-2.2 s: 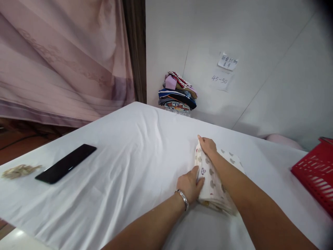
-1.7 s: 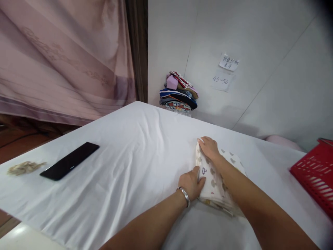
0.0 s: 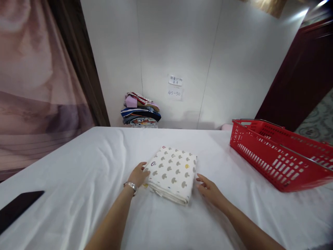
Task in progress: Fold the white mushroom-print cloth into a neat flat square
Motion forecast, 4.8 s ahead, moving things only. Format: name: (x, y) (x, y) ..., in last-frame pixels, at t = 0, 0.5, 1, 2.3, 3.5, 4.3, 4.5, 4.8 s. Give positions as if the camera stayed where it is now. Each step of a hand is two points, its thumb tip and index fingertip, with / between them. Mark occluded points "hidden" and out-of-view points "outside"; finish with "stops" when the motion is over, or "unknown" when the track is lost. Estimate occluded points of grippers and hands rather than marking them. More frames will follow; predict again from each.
white mushroom-print cloth: (173, 171) (173, 173) (174, 172) (178, 168) stops
left hand: (148, 171)/(147, 164) (181, 190)/(179, 177) (184, 203)/(185, 185) (195, 199)/(194, 181) (162, 183)/(165, 181) (162, 182)/(165, 181) (164, 185)/(167, 180) (164, 182)/(167, 181)
right hand: (197, 185)/(196, 174) (197, 161)/(195, 154) (196, 157)/(193, 152) (197, 155)/(194, 151) (184, 187)/(181, 187) (184, 186)/(180, 187) (185, 185)/(181, 187) (183, 188)/(179, 186)

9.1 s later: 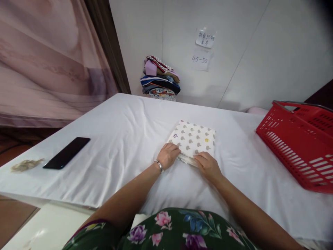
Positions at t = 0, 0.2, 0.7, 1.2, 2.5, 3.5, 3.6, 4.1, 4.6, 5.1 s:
left hand: (179, 152)/(182, 153) (179, 153)/(181, 155) (177, 153)/(180, 154) (178, 153)/(179, 154) (177, 152)/(180, 151) (179, 157)/(182, 154) (180, 158)/(182, 154) (181, 155)/(181, 156) (187, 162)/(191, 157) (183, 159)/(186, 158)
right hand: (197, 159)/(193, 159) (196, 161)/(192, 162) (196, 162)/(192, 162) (196, 163)/(193, 163) (196, 160)/(192, 158) (197, 165)/(191, 162) (196, 165)/(191, 162) (197, 164)/(192, 162) (196, 165)/(190, 162) (188, 164)/(183, 153)

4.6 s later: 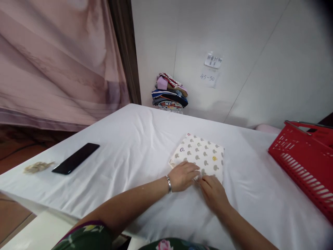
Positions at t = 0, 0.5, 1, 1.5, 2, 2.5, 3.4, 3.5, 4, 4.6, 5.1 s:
white mushroom-print cloth: (199, 158) (199, 157) (201, 160) (201, 163) (201, 163) (199, 162) (204, 161) (211, 163) (211, 166) (211, 164) (211, 161)
left hand: (194, 180)/(198, 174) (190, 177)/(193, 175) (189, 159)/(186, 149) (189, 160)/(187, 149) (188, 160)/(186, 149) (188, 159)/(186, 149) (187, 160)/(184, 158) (193, 169)/(189, 165) (195, 180)/(190, 166) (196, 184)/(193, 184) (194, 180)/(192, 183)
right hand: (203, 184)/(197, 181) (195, 182)/(190, 169) (192, 193)/(190, 172) (207, 153)/(210, 148) (186, 139)/(188, 134) (184, 141)/(186, 135) (225, 160)/(230, 152) (229, 159)/(231, 152) (207, 155)/(205, 144) (184, 149)/(186, 142) (198, 180)/(196, 166)

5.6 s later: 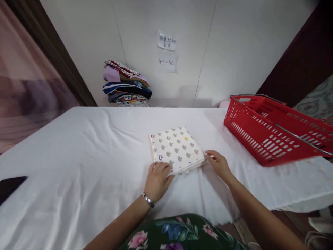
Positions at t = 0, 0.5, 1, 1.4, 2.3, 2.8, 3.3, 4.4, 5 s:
left hand: (171, 174)/(173, 168) (172, 174)/(174, 169) (171, 175)/(174, 170) (172, 176)/(175, 172) (180, 170)/(181, 169) (181, 171)/(180, 173) (177, 167)/(178, 167) (180, 179)/(179, 163) (180, 183)/(181, 169)
right hand: (206, 156)/(203, 153) (205, 162)/(201, 155) (206, 161)/(202, 158) (205, 162)/(202, 158) (204, 160)/(198, 158) (206, 161)/(200, 159) (204, 162)/(201, 163) (184, 141)/(186, 135) (188, 135)/(193, 134)

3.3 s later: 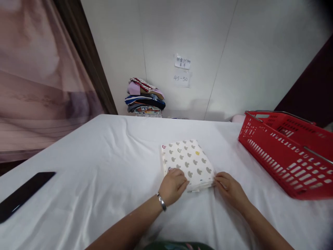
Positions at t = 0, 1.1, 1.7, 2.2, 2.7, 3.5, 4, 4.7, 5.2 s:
white mushroom-print cloth: (186, 162) (187, 166) (189, 163) (187, 163) (188, 160) (177, 168) stops
left hand: (187, 182)/(188, 183) (190, 197)/(189, 178) (190, 201)/(191, 185) (170, 168)/(169, 163) (173, 159)/(175, 164) (158, 169)/(163, 173) (158, 169)/(165, 173) (167, 182)/(167, 181) (169, 185)/(167, 181)
right hand: (217, 181)/(213, 182) (195, 154)/(198, 148) (199, 149)/(204, 147) (185, 158)/(184, 148) (179, 157)/(177, 152) (160, 167)/(160, 161) (161, 177)/(160, 165) (155, 161)/(156, 150) (155, 156)/(155, 151)

